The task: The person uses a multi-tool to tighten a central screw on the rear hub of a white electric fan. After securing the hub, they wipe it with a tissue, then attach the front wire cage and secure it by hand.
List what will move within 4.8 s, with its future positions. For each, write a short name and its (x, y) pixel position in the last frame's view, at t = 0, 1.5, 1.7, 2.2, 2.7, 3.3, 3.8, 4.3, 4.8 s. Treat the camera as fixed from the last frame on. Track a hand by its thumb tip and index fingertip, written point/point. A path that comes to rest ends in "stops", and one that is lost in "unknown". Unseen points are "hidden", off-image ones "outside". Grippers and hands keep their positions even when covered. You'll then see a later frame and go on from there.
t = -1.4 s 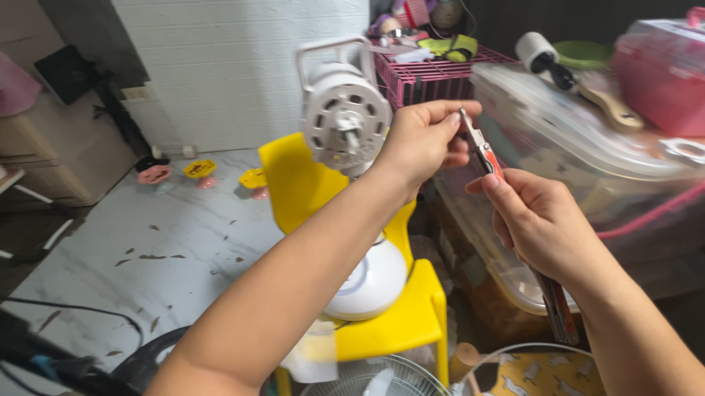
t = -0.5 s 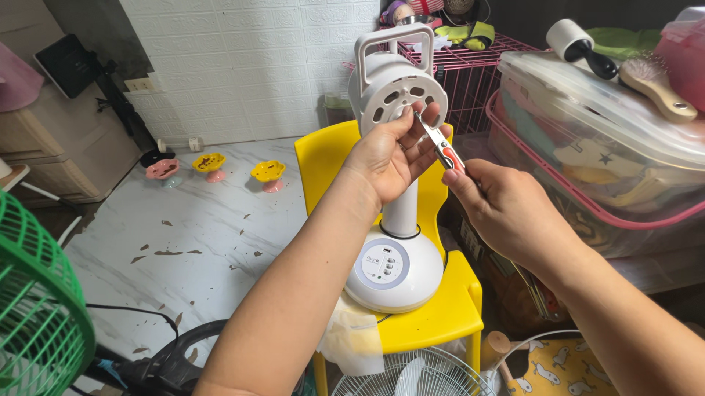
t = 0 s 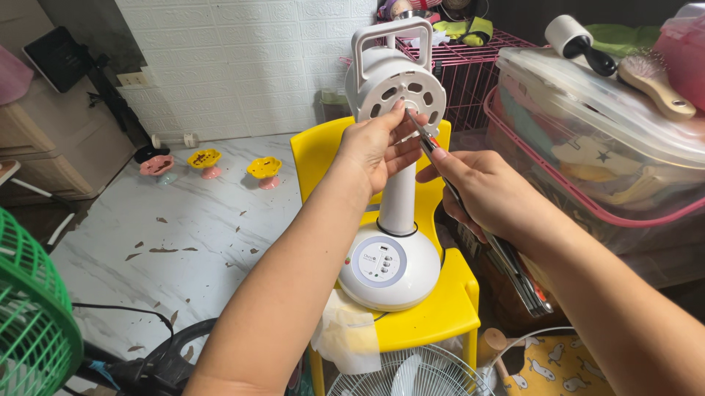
red and silver multi-tool: (476, 215) (467, 197) (470, 198) (455, 197) (456, 194) (464, 196) (462, 196) (472, 184) (489, 167)
white electric fan body: (399, 200) (399, 200) (399, 200) (399, 200) (399, 200) (399, 200) (399, 200) (399, 200) (432, 213)
left hand: (400, 103)/(410, 113) (401, 143)/(412, 158) (407, 148)/(425, 160) (415, 129)/(445, 138) (417, 132)/(432, 140) (417, 147)/(445, 146) (414, 148)/(435, 146) (392, 131)/(387, 128) (393, 116)/(395, 110)
right hand: (434, 147)/(424, 186) (435, 138)/(414, 173) (442, 139)/(420, 173) (450, 131)/(420, 180) (478, 232)/(471, 204) (493, 201)/(467, 221) (495, 208)/(469, 224) (494, 201)/(480, 211) (507, 193)/(514, 175)

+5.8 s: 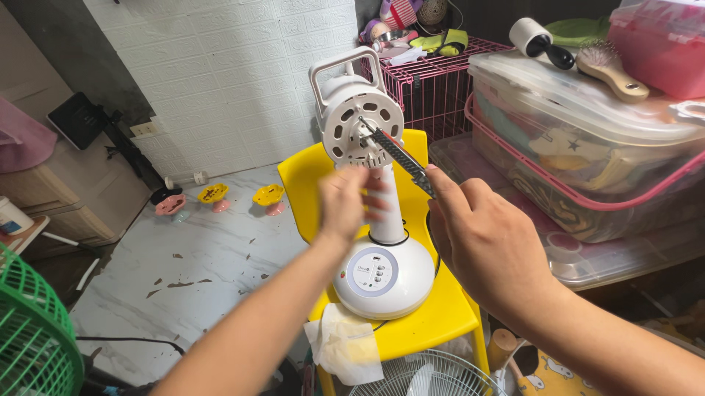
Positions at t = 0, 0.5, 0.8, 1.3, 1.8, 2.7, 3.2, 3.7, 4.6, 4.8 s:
red and silver multi-tool: (413, 167) (414, 169) (411, 173) (415, 174) (408, 181) (413, 177) (407, 175) (401, 183) (397, 179) (393, 187)
left hand: (360, 162)/(379, 164) (390, 160)/(415, 162) (386, 161)/(408, 167) (391, 155)/(411, 158) (378, 145)/(405, 151) (379, 154)/(394, 150) (378, 153)/(392, 152) (372, 142)/(389, 147) (379, 145)/(387, 154) (364, 147)/(395, 148)
right hand: (434, 215)/(433, 171) (431, 208)/(428, 162) (426, 210)/(419, 163) (449, 227)/(455, 172) (430, 198)/(436, 219) (410, 200)/(424, 222) (439, 221)/(448, 214) (405, 220)/(418, 181) (416, 249)/(430, 218) (402, 222)/(425, 202)

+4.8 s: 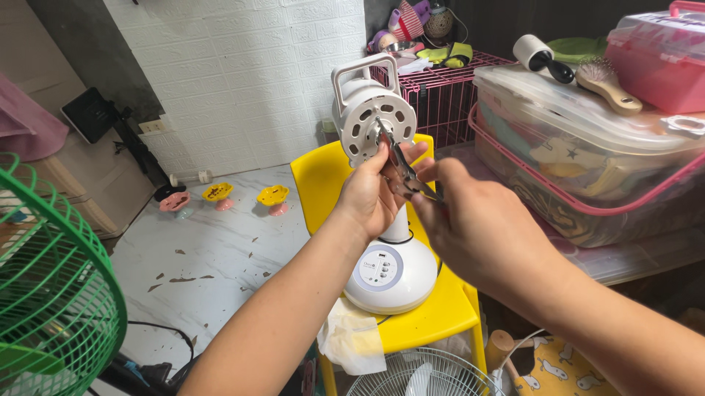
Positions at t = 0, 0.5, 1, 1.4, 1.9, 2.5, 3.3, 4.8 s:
red and silver multi-tool: (408, 176) (417, 169) (419, 183) (417, 172) (427, 167) (418, 167) (414, 167) (420, 168)
left hand: (381, 142)/(409, 143) (390, 139)/(405, 146) (395, 150)/(411, 155) (398, 142)/(403, 157) (401, 143)/(420, 150) (405, 161)/(419, 156) (394, 146)/(407, 151) (402, 149)/(419, 146)
right hand: (417, 203)/(438, 186) (426, 200)/(441, 167) (413, 169)/(400, 193) (429, 210)/(439, 183) (436, 199)/(464, 182) (438, 215)/(459, 192) (411, 190)/(443, 178) (444, 182)/(452, 170)

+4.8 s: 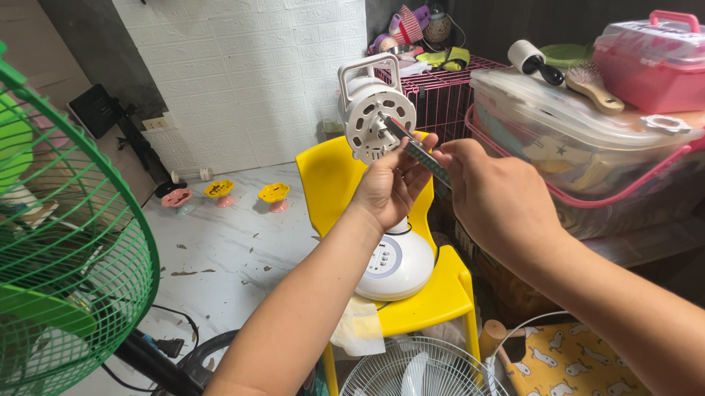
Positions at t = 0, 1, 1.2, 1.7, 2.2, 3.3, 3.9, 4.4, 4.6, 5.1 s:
red and silver multi-tool: (421, 154) (405, 147) (408, 159) (423, 151) (427, 145) (414, 151) (429, 151) (420, 157) (415, 147) (407, 151)
left hand: (404, 138)/(419, 137) (405, 142)/(411, 146) (395, 137)/(402, 149) (403, 140)/(420, 141) (408, 134)/(415, 144) (399, 138)/(415, 140) (402, 139)/(423, 138) (401, 142)/(417, 137) stops
right hand: (442, 163)/(449, 153) (432, 184)/(431, 164) (421, 185)/(448, 178) (428, 175)/(455, 198) (438, 217)/(441, 170) (441, 182)/(440, 153) (433, 160)/(423, 186) (425, 152)/(409, 163) (431, 214)/(410, 159) (419, 185)/(438, 169)

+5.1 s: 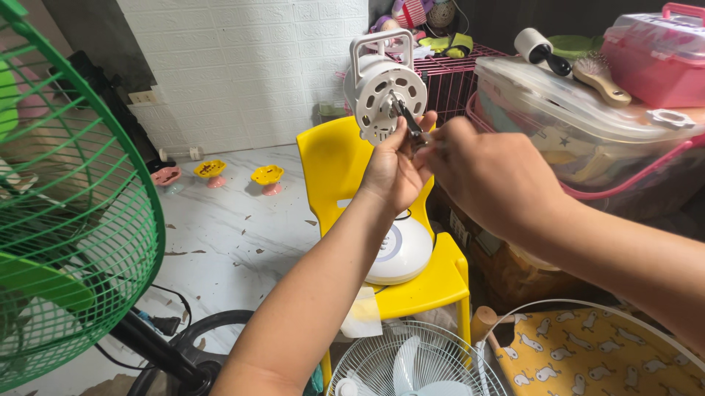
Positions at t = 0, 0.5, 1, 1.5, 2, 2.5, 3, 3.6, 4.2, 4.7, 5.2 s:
red and silver multi-tool: (415, 130) (430, 116) (424, 126) (426, 121) (420, 128) (420, 131) (424, 128) (429, 123) (431, 127) (437, 112) (414, 115)
white electric fan body: (402, 220) (402, 220) (402, 220) (399, 174) (397, 180) (394, 180) stops
left hand: (400, 116)/(424, 115) (420, 116)/(450, 115) (380, 113)/(382, 104) (381, 108)/(387, 58) (381, 103)/(388, 57) (379, 106)/(387, 60) (377, 104)/(388, 59) (376, 103)/(389, 58) (375, 102)/(386, 57) (380, 109)/(387, 60) (386, 98)/(389, 55)
right hand: (429, 166)/(451, 148) (460, 133)/(472, 109) (477, 165)/(457, 128) (477, 152)/(446, 119) (451, 159)/(437, 123) (428, 159)/(444, 150) (429, 143)/(431, 150) (443, 122)/(425, 145) (448, 126)/(422, 141) (448, 118)/(461, 132) (460, 141)/(433, 113)

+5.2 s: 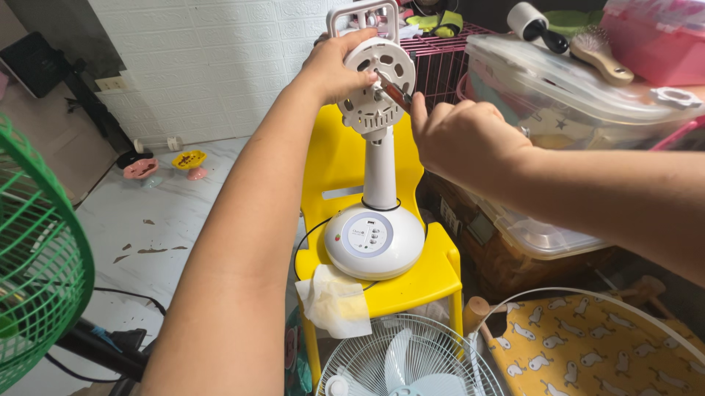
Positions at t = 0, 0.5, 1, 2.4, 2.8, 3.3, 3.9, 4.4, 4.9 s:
red and silver multi-tool: (401, 99) (380, 86) (392, 98) (396, 97) (398, 99) (397, 102) (398, 99) (406, 101) (408, 98)
left hand: (371, 81)/(373, 33) (369, 82)/(375, 34) (371, 92)/(369, 41) (365, 10)/(368, 25) (367, 18)/(366, 29) (356, 14)/(355, 38) (378, 60)/(353, 38) (373, 61)/(346, 39) (376, 54)/(354, 24)
right hand: (453, 127)/(422, 96) (406, 127)/(413, 119) (414, 125)/(426, 121) (399, 134)/(416, 113) (404, 135)/(422, 119) (403, 138)/(416, 120) (404, 133)/(421, 128) (406, 113)/(415, 124) (405, 107)/(414, 116)

